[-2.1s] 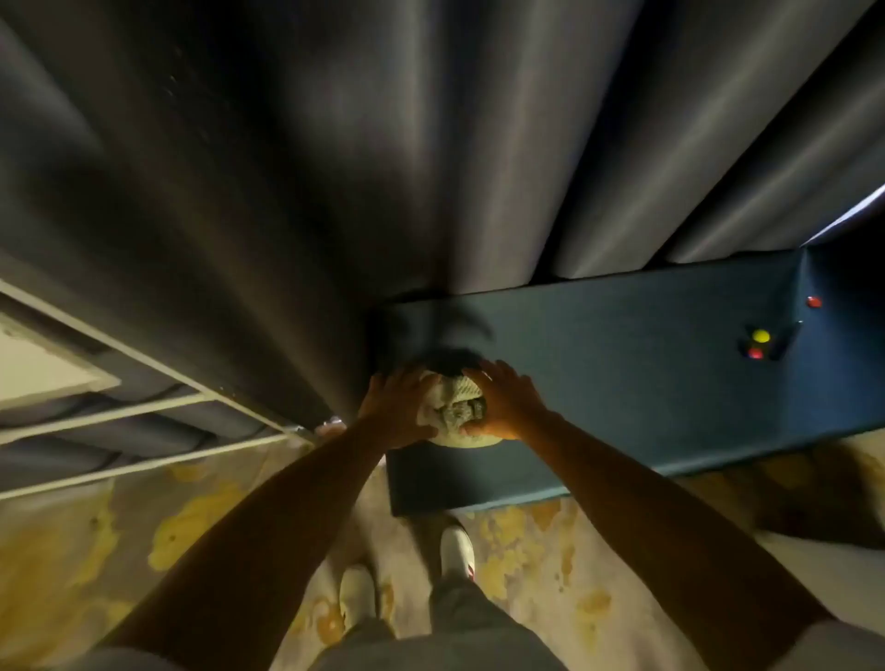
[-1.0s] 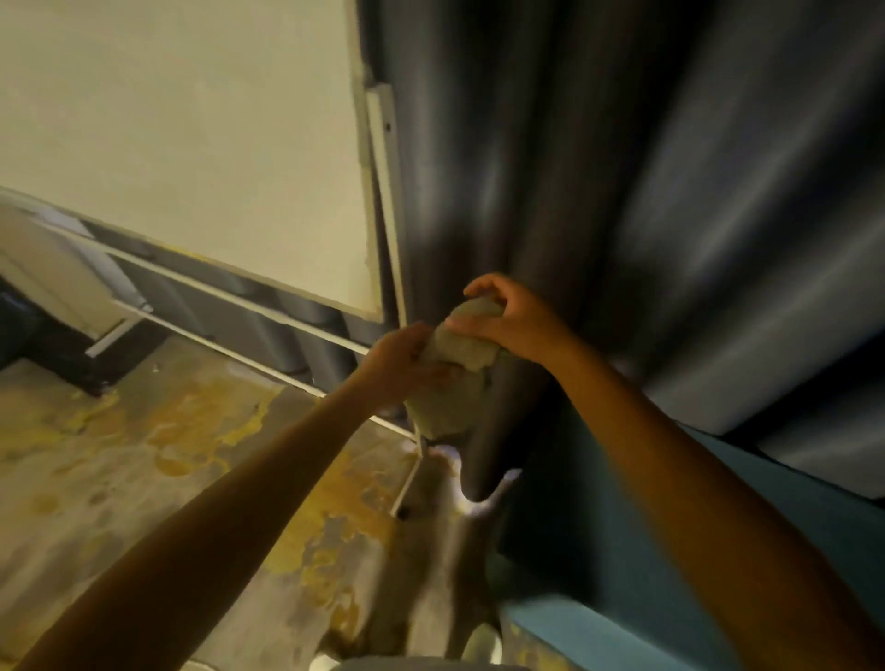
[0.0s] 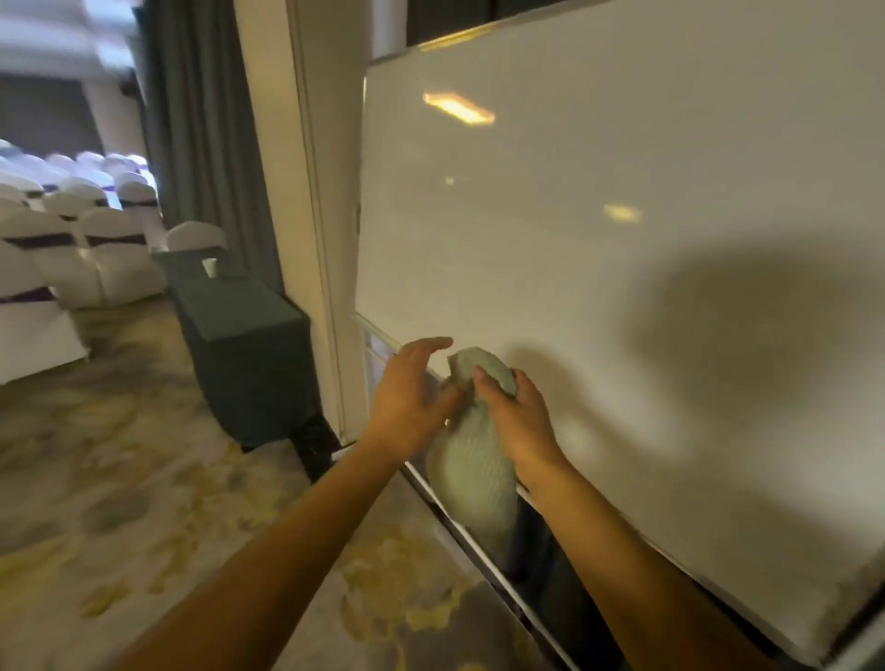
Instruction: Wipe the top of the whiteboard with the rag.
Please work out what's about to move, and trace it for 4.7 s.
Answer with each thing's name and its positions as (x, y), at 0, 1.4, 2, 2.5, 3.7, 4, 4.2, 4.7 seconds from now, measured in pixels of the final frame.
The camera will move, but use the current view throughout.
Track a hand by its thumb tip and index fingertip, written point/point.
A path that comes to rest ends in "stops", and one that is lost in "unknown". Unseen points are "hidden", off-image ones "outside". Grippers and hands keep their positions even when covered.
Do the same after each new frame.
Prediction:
light green rag: (473, 450) (315, 217) (340, 192) (353, 170) (379, 59) (382, 66) (377, 68) (372, 73)
left hand: (463, 377)/(453, 342) (312, 189)/(311, 190) (351, 158)/(354, 160) (348, 141)/(361, 144) (356, 56)/(347, 48) (363, 80)/(359, 68) (368, 83)/(364, 69) (385, 122)/(379, 96)
right hand: (476, 369)/(478, 372) (308, 177)/(334, 188) (349, 171)/(373, 158) (354, 153)/(366, 146) (367, 28)/(370, 6) (377, 35)/(374, 34) (351, 50)/(370, 44) (356, 59)/(357, 45)

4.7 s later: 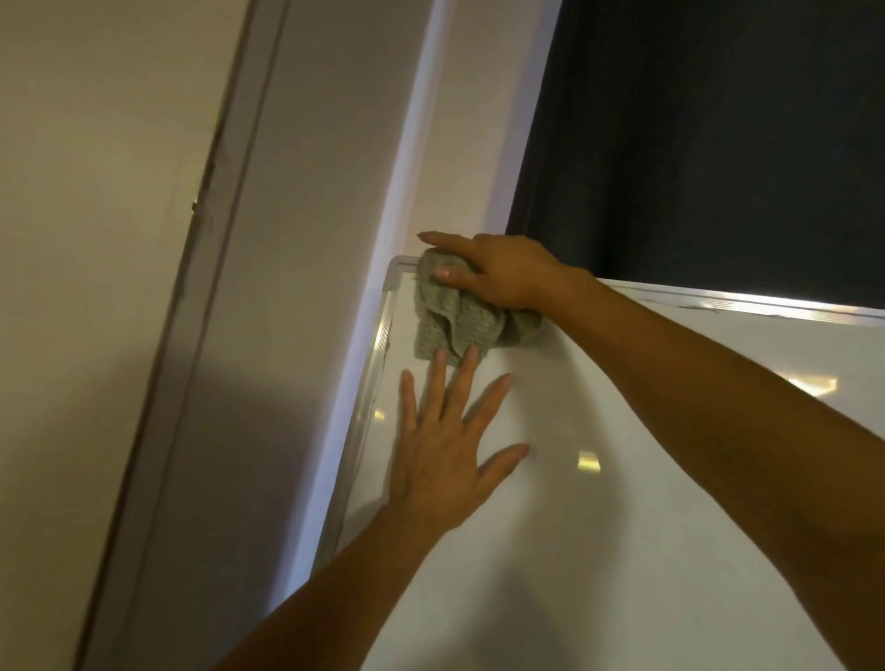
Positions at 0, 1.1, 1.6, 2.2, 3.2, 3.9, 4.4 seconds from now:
light green rag: (467, 307) (646, 331) (807, 349) (833, 345) outside outside outside
left hand: (521, 444)/(499, 371) (551, 448)/(532, 375) (686, 502)/(653, 408) outside outside outside outside
right hand: (438, 266)/(426, 234) (623, 283)/(589, 261) (782, 292)/(738, 250) (822, 286)/(774, 257) outside outside outside

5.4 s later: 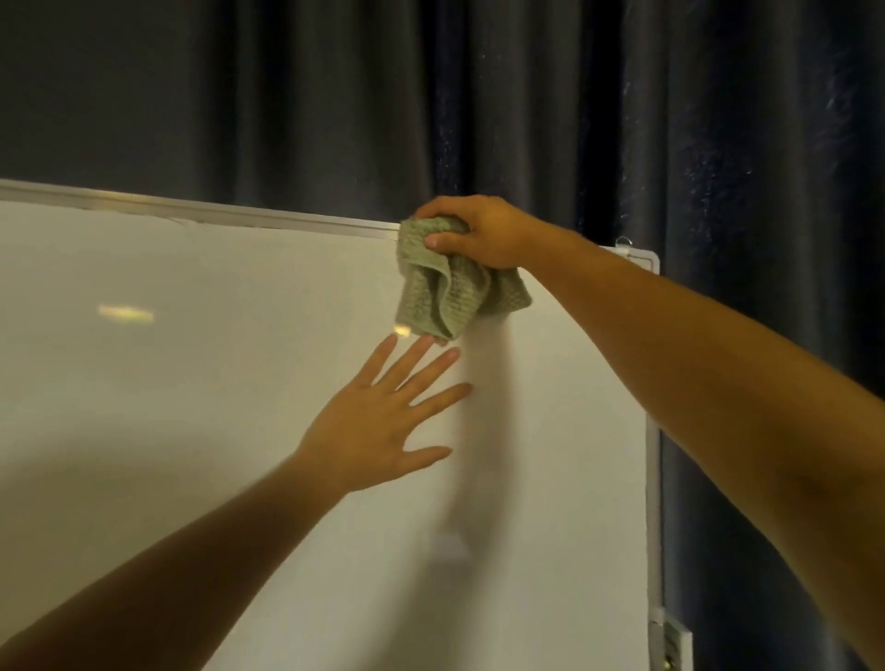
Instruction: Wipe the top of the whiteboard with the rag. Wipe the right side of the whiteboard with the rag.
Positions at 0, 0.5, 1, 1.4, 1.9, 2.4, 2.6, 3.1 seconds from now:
light green rag: (454, 278) (626, 284) (655, 256) (617, 271) (617, 277) (627, 409) (646, 327) (613, 453)
left hand: (446, 444)/(463, 377) (462, 443)/(476, 385) (581, 344)/(575, 300) (582, 340)/(572, 296) (576, 339)/(571, 289) (604, 345)/(583, 297) (604, 352)/(593, 303) (569, 352)/(565, 294)
right hand: (429, 241)/(418, 220) (598, 264)/(569, 246) (638, 213)/(621, 194) (635, 238)/(642, 207) (650, 261)/(659, 226) (640, 383)/(663, 349) (658, 299)/(702, 255) (624, 431)/(644, 386)

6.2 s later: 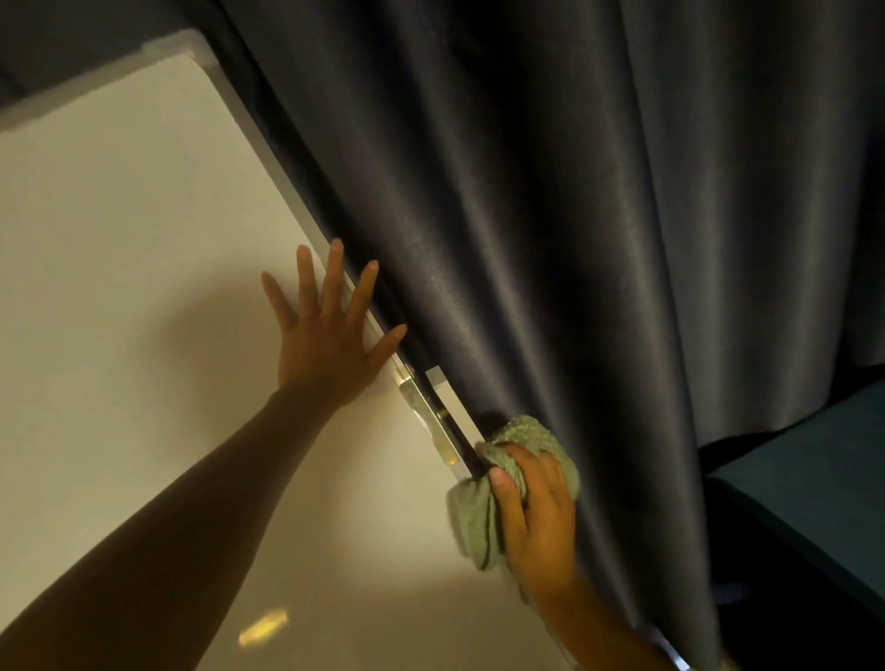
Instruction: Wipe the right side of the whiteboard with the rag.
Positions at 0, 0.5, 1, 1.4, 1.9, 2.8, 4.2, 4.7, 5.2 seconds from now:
light green rag: (509, 487) (499, 519) (497, 583) outside outside outside outside outside outside
left hand: (400, 323)/(366, 258) (400, 334)/(373, 270) (388, 353)/(365, 284) (393, 375)/(368, 300) (473, 658)/(478, 558) outside/(442, 601) outside outside outside
right hand: (495, 471)/(493, 446) (460, 504)/(462, 458) (478, 574)/(492, 531) (539, 650)/(543, 636) outside/(570, 660) outside outside outside outside

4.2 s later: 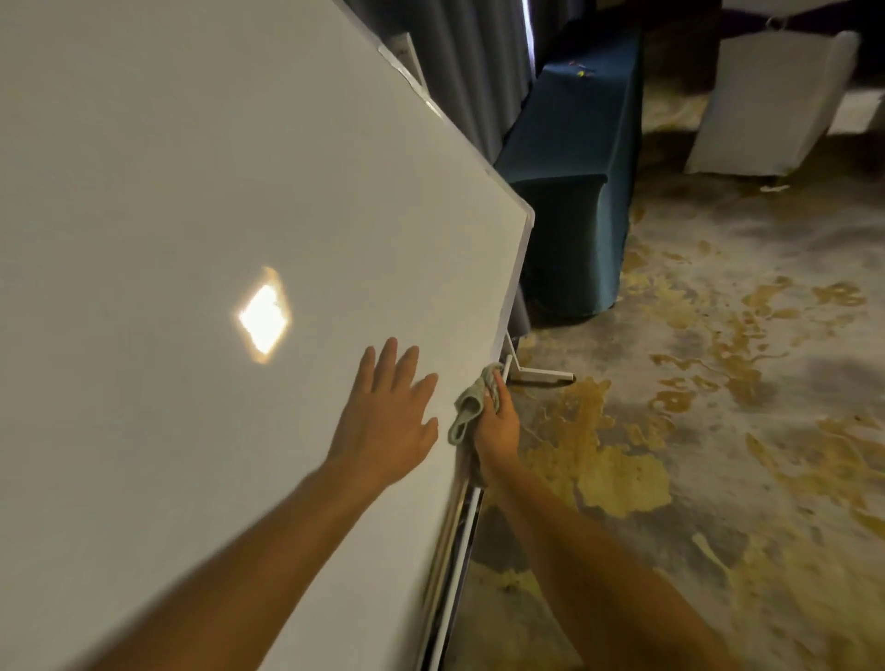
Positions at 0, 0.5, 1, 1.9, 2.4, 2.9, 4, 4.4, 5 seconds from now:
light green rag: (474, 408) (438, 536) (418, 643) outside outside outside outside outside outside
left hand: (441, 416)/(430, 364) (413, 470)/(411, 414) (434, 492)/(425, 427) outside outside outside outside outside outside
right hand: (487, 388)/(491, 373) (448, 513)/(458, 482) (432, 619)/(444, 575) outside outside outside outside outside outside

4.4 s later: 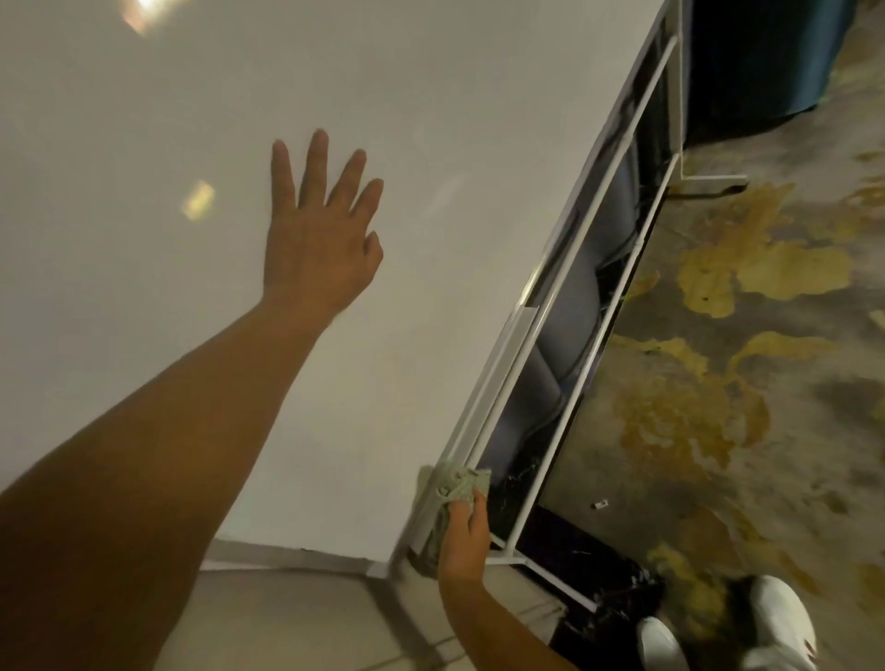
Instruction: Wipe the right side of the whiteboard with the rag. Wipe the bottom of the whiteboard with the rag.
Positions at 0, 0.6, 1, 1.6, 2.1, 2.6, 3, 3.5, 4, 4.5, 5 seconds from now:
light green rag: (458, 498) (473, 527) (466, 403) (457, 423) (445, 445) (473, 474) (519, 478) (440, 499) (474, 506) (475, 494) (505, 486)
left hand: (379, 230)/(372, 164) (382, 234)/(371, 164) (361, 308)/(360, 253) (477, 498)/(430, 473) (492, 516)/(449, 483) (545, 569)/(502, 530) (446, 516)/(415, 473) outside outside (58, 152)/outside (82, 147)/outside
right hand: (456, 501)/(466, 483) (475, 496)/(473, 491) (450, 405)/(448, 365) (435, 423)/(409, 398) (444, 456)/(416, 416) (448, 469)/(422, 443) (497, 460)/(488, 441) (463, 508)/(448, 497) (475, 535)/(422, 536) (455, 533)/(449, 521) (488, 524)/(481, 505)

